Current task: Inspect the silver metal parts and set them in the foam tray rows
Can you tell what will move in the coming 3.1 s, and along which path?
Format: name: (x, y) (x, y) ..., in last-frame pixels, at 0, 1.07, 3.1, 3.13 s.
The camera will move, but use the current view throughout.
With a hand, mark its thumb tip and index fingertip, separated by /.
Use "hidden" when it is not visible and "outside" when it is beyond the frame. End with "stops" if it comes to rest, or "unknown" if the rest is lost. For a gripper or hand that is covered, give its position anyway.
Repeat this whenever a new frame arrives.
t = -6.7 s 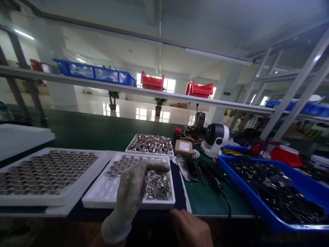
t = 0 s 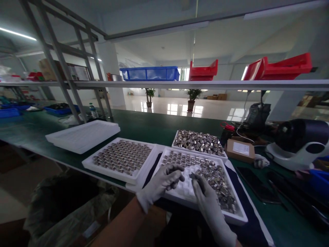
small silver metal part: (192, 176) (183, 218) hidden hidden
left hand: (180, 171)/(182, 171) (176, 193)/(190, 202) (168, 171)/(167, 165) (170, 170)/(168, 166)
right hand: (193, 180)/(190, 176) (190, 237)/(186, 230) (205, 193)/(203, 184) (204, 194)/(202, 186)

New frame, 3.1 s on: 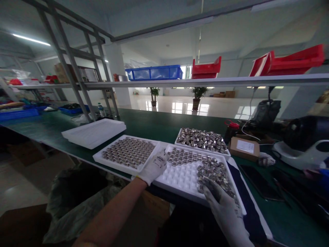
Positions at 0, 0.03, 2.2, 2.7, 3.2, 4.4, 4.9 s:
small silver metal part: (202, 187) (202, 187) (186, 207) (192, 178) hidden hidden hidden
left hand: (171, 165)/(170, 160) (172, 165)/(171, 160) (173, 188)/(190, 205) (189, 173)/(194, 171) (177, 161)/(175, 156) (185, 182)/(187, 173) (182, 183)/(196, 194)

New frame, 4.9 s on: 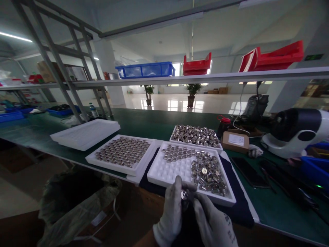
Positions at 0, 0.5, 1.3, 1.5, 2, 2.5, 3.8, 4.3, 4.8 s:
small silver metal part: hidden hidden hidden (193, 183) (181, 196) (180, 202) (183, 199) (180, 195) hidden
left hand: (175, 178)/(190, 188) (172, 180)/(185, 188) (172, 165)/(175, 160) (179, 164)/(182, 162) (174, 173)/(188, 184) (173, 173)/(186, 195) (174, 177)/(192, 195) (174, 177)/(188, 184) (169, 159)/(170, 151)
right hand: (197, 200)/(189, 191) (186, 214)/(181, 206) (204, 174)/(202, 171) (196, 185)/(192, 182) (192, 202)/(185, 196) (188, 211)/(181, 207) (194, 205)/(186, 198) (185, 209)/(182, 193) (211, 159)/(213, 158)

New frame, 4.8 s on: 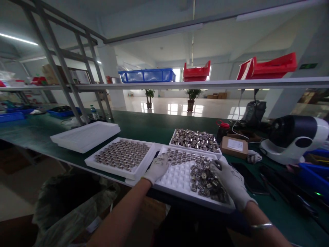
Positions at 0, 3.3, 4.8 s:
right hand: (210, 164)/(212, 163) (208, 167)/(211, 163) (190, 224)/(186, 217)

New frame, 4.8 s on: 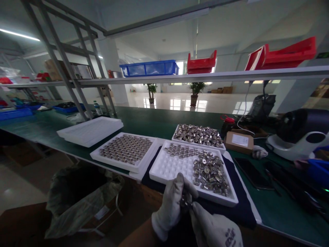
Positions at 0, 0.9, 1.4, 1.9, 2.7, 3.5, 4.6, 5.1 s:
small silver metal part: (185, 200) (188, 196) (189, 188) hidden hidden hidden hidden hidden
small silver metal part: hidden hidden hidden hidden (186, 195) (187, 195) (176, 153) hidden
left hand: (179, 173)/(192, 195) (177, 177)/(193, 193) (185, 171)/(201, 178) (177, 157)/(180, 151) (180, 171)/(193, 183) (183, 173)/(203, 184) (179, 156)/(180, 147) (177, 154)/(177, 149)
right hand: (193, 215)/(188, 208) (195, 206)/(187, 199) (191, 195)/(188, 184) (218, 157)/(219, 156) (194, 202)/(186, 195) (192, 203)/(184, 188) (213, 167)/(214, 163) (210, 171)/(209, 168)

